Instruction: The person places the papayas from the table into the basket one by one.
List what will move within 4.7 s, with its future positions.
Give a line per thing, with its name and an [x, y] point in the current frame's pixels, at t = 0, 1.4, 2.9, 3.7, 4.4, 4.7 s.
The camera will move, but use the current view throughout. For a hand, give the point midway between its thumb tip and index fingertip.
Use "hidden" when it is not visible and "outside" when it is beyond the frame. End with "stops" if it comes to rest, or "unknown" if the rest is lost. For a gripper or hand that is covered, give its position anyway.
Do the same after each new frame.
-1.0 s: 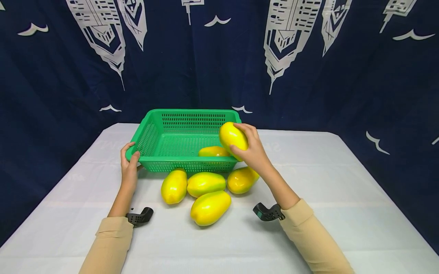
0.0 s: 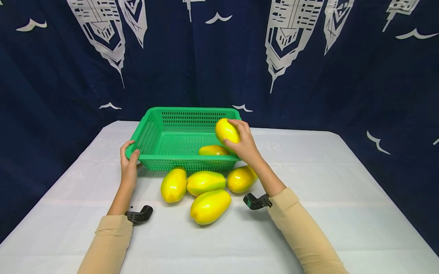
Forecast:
right hand: [231, 130] [227, 134] [234, 141] [240, 148] [246, 156] [247, 158]

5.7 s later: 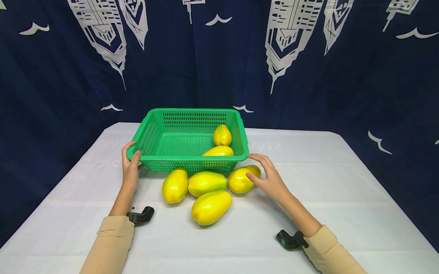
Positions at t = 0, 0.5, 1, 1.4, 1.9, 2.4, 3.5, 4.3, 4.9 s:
right hand: [252, 164] [254, 165] [254, 168] [253, 170] [251, 173] [250, 175] [248, 180] stops

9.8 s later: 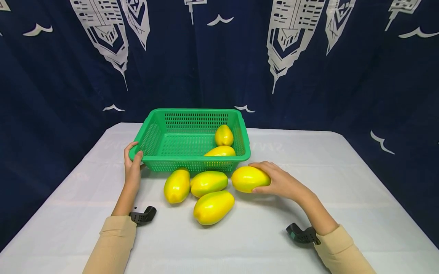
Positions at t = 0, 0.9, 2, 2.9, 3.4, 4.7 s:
yellow papaya: [251, 180] [252, 176] [256, 168] [255, 158] [253, 153] [240, 141]
right hand: [255, 178] [256, 176] [261, 167] [262, 159] [259, 153] [245, 141]

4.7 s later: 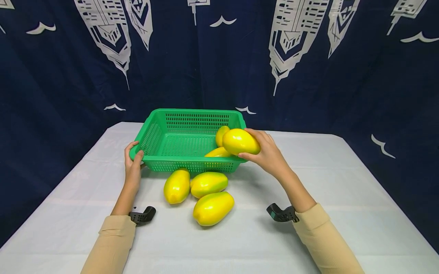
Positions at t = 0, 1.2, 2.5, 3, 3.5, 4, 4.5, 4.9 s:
yellow papaya: [241, 143] [223, 145] [177, 138] stops
right hand: [246, 142] [229, 144] [227, 144] [230, 148] [231, 157] [231, 171] [228, 183] [224, 190]

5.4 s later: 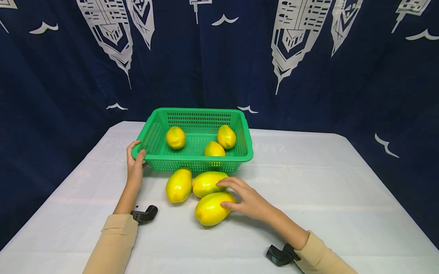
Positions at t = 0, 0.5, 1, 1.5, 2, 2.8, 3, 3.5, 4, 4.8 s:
yellow papaya: [215, 209] [215, 209] [216, 208] [215, 208] [215, 208] [215, 207] [216, 205] [218, 203] [219, 202] [222, 197]
right hand: [224, 195] [221, 203] [220, 206] [221, 209] [221, 208] [221, 208] [223, 205] [224, 203] [225, 202] [228, 197]

